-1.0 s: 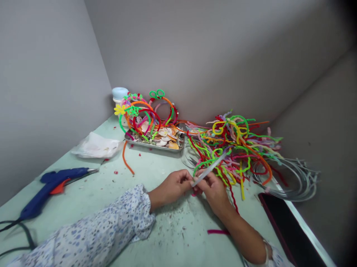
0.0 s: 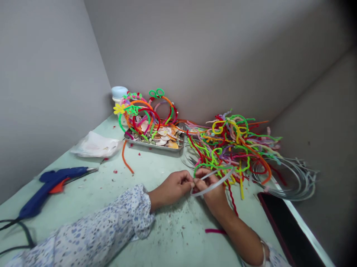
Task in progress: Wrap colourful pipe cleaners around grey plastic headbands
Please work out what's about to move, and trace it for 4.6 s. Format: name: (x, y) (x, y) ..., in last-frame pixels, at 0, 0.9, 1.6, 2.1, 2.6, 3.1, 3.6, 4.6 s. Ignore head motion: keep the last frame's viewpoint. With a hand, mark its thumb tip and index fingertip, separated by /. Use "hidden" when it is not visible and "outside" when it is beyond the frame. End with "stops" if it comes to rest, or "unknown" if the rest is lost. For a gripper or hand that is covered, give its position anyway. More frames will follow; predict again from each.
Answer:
grey plastic headband: (215, 185) (216, 179) (217, 183) (218, 184) (213, 177) (215, 183) (201, 162) (190, 144)
left hand: (196, 185)/(193, 187) (196, 180)/(191, 183) (194, 181)/(190, 183) (193, 182)/(191, 184) (193, 182)/(192, 185) (193, 179)/(193, 180) (191, 174)/(190, 175) (191, 175)/(189, 176)
right hand: (195, 179)/(197, 176) (197, 174)/(194, 177) (197, 176)/(197, 186) (196, 175)/(201, 187) (197, 176)/(202, 188) (195, 177)/(197, 186) (191, 179)/(192, 175) (195, 178)/(193, 175)

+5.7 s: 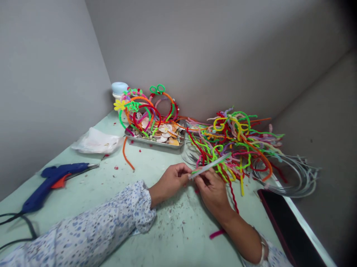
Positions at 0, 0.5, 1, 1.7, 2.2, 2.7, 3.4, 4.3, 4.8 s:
grey plastic headband: (211, 165) (211, 166) (219, 198) (219, 183) (212, 162) (222, 190) (216, 168) (220, 185) (220, 182)
green pipe cleaner: (204, 165) (204, 167) (207, 166) (204, 164) (202, 162) (204, 165) (209, 172) (207, 170) (206, 167)

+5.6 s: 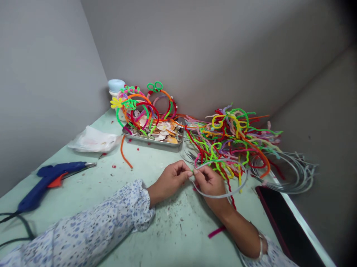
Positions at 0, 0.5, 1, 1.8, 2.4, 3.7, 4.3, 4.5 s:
grey plastic headband: (221, 197) (219, 194) (212, 176) (207, 165) (209, 169) (212, 171) (215, 184) (215, 184)
left hand: (194, 172)/(189, 176) (194, 173)/(193, 174) (189, 165)/(187, 168) (191, 167)/(191, 170) (192, 171)/(194, 171) (195, 174)/(194, 176) stops
right hand: (195, 170)/(198, 180) (195, 171)/(196, 180) (192, 172)/(193, 173) (195, 173)/(192, 171) (195, 173)/(191, 170) (196, 172)/(195, 176) stops

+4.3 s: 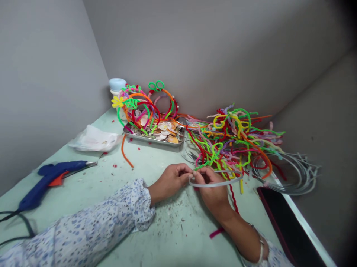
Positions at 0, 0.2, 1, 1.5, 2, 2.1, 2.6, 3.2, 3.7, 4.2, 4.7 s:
grey plastic headband: (216, 185) (217, 185) (219, 175) (221, 188) (222, 198) (222, 197) (207, 145) (212, 154) (214, 168) (216, 179) (214, 169)
left hand: (194, 176)/(195, 178) (194, 176)/(195, 178) (196, 174)/(196, 176) (195, 173)/(193, 177) (194, 176)/(193, 179) (194, 175)/(192, 178) (191, 169)/(188, 172) (193, 173)/(188, 176) (194, 173)/(189, 175) (194, 172)/(190, 175) (195, 173)/(195, 175)
right hand: (195, 172)/(195, 175) (195, 172)/(195, 175) (196, 170)/(195, 173) (196, 170)/(196, 173) (194, 171)/(196, 175) (195, 171)/(196, 170) (195, 172)/(197, 170) (194, 172)/(192, 168) (194, 171)/(193, 172) (194, 170)/(194, 174) (194, 171)/(195, 179)

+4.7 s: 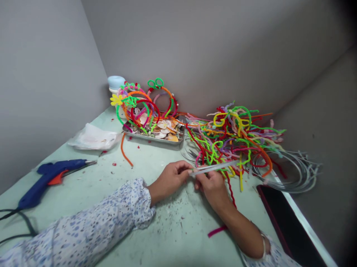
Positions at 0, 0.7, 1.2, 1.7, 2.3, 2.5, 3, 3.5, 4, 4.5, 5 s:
grey plastic headband: (214, 168) (196, 146) (208, 159) (211, 162) (213, 180) (215, 185) (216, 202) (218, 196) (221, 225) (214, 173) (220, 204)
green pipe cleaner: (204, 165) (202, 166) (203, 168) (201, 165) (198, 160) (195, 156) (191, 158) (194, 159) (201, 165) (195, 158) (196, 159)
left hand: (195, 171)/(195, 173) (190, 164)/(188, 167) (194, 168)/(191, 170) (195, 171)/(191, 174) (194, 173)/(191, 176) (194, 173)/(192, 177) (193, 176)/(193, 179) (193, 175)/(194, 178) (197, 173)/(194, 176) (194, 168)/(190, 177) (197, 172)/(191, 175)
right hand: (194, 169)/(194, 178) (192, 173)/(190, 173) (194, 171)/(194, 171) (197, 172)/(194, 172) (194, 172)/(194, 171) (195, 171)/(194, 170) (195, 171)/(194, 170) (195, 169)/(198, 169) (199, 169)/(195, 165) stops

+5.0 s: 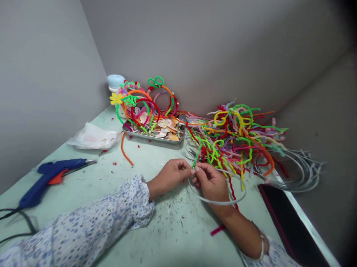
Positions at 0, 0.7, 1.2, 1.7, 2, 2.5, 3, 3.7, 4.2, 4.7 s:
grey plastic headband: (221, 203) (209, 157) (219, 181) (216, 189) (212, 198) (215, 199) (217, 187) (211, 168) (215, 184) (214, 176)
green pipe cleaner: (196, 158) (189, 154) (194, 156) (193, 158) (193, 162) (193, 164) (193, 162) (189, 154) stops
left hand: (198, 171)/(192, 174) (192, 167)/(186, 172) (195, 168)/(189, 174) (191, 168)/(188, 174) (188, 169)/(186, 173) (193, 165)/(186, 174) (193, 163)/(187, 173) (187, 156)/(189, 158) (191, 163)/(190, 157) (192, 159)/(190, 159)
right hand: (196, 167)/(194, 166) (201, 167)/(200, 166) (201, 164)/(199, 167) (199, 165)/(197, 168) (199, 166)/(196, 169) (200, 165)/(198, 168) (199, 163)/(198, 166) (198, 152)/(196, 156) (200, 153)/(198, 158) (200, 153)/(196, 161)

